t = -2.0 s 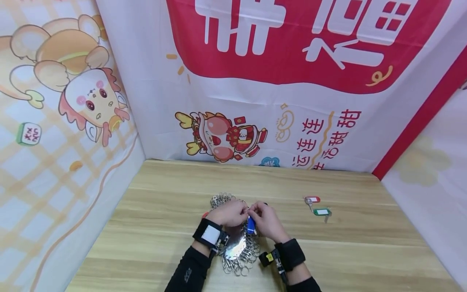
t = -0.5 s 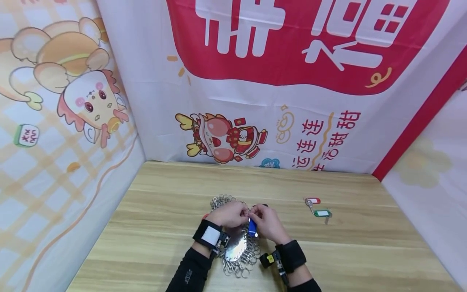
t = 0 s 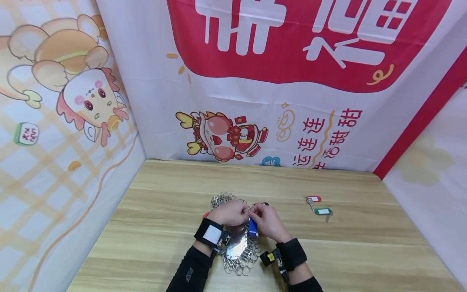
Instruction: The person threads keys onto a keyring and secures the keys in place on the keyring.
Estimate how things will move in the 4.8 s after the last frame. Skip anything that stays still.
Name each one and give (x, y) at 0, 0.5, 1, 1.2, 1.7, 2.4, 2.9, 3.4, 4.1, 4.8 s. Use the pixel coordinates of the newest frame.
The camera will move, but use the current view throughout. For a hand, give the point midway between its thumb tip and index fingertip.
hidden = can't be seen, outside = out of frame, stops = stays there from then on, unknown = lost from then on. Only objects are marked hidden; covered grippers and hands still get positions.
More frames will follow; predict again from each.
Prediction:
key with blue tag: (252, 226) (252, 226) (252, 226) (252, 226) (253, 224) (253, 226) (253, 225) (253, 225) (265, 224) (269, 225)
left hand: (241, 217) (242, 216) (242, 217) (243, 218) (243, 216) (243, 217) (243, 218) (243, 216) (243, 212) (236, 206)
right hand: (246, 213) (247, 213) (247, 213) (247, 212) (248, 211) (248, 212) (248, 211) (247, 212) (255, 227) (260, 227)

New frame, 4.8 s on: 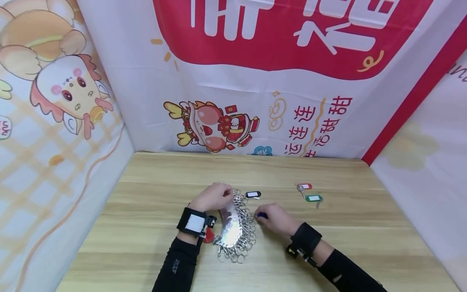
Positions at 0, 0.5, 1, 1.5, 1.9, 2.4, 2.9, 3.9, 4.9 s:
key with green tag: (314, 199) (314, 199) (314, 199) (314, 199) (315, 200) (316, 201) (316, 202) (308, 195) (270, 219)
left hand: (229, 198) (229, 198) (227, 200) (231, 213) (247, 225) (248, 228) (250, 230) (250, 222) (247, 212)
right hand: (253, 217) (258, 217) (295, 202) (316, 194) (302, 194) (302, 197) (317, 198) (303, 190) (252, 211)

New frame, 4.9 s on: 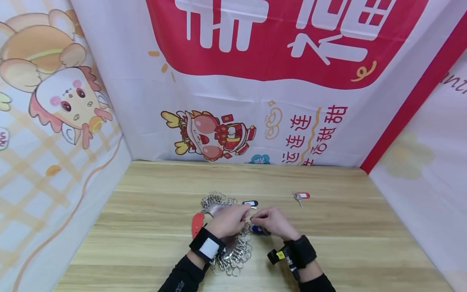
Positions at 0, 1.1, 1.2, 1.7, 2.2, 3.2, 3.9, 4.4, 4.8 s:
key with green tag: (263, 230) (259, 232) (258, 233) (257, 231) (256, 232) (257, 233) (257, 231) (256, 236) (254, 236)

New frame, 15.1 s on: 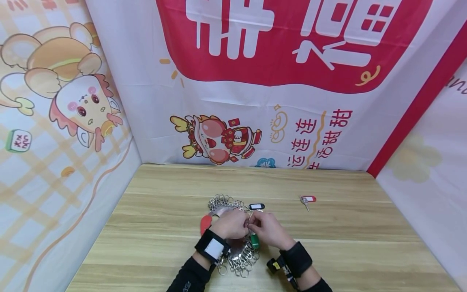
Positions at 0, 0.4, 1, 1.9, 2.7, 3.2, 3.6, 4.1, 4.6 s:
key with green tag: (255, 240) (254, 240) (254, 241) (254, 238) (256, 235) (256, 235) (257, 236) (259, 233) (258, 229)
right hand: (245, 226) (245, 226) (244, 226) (247, 223) (249, 220) (249, 220) (248, 221) (250, 219) (250, 217)

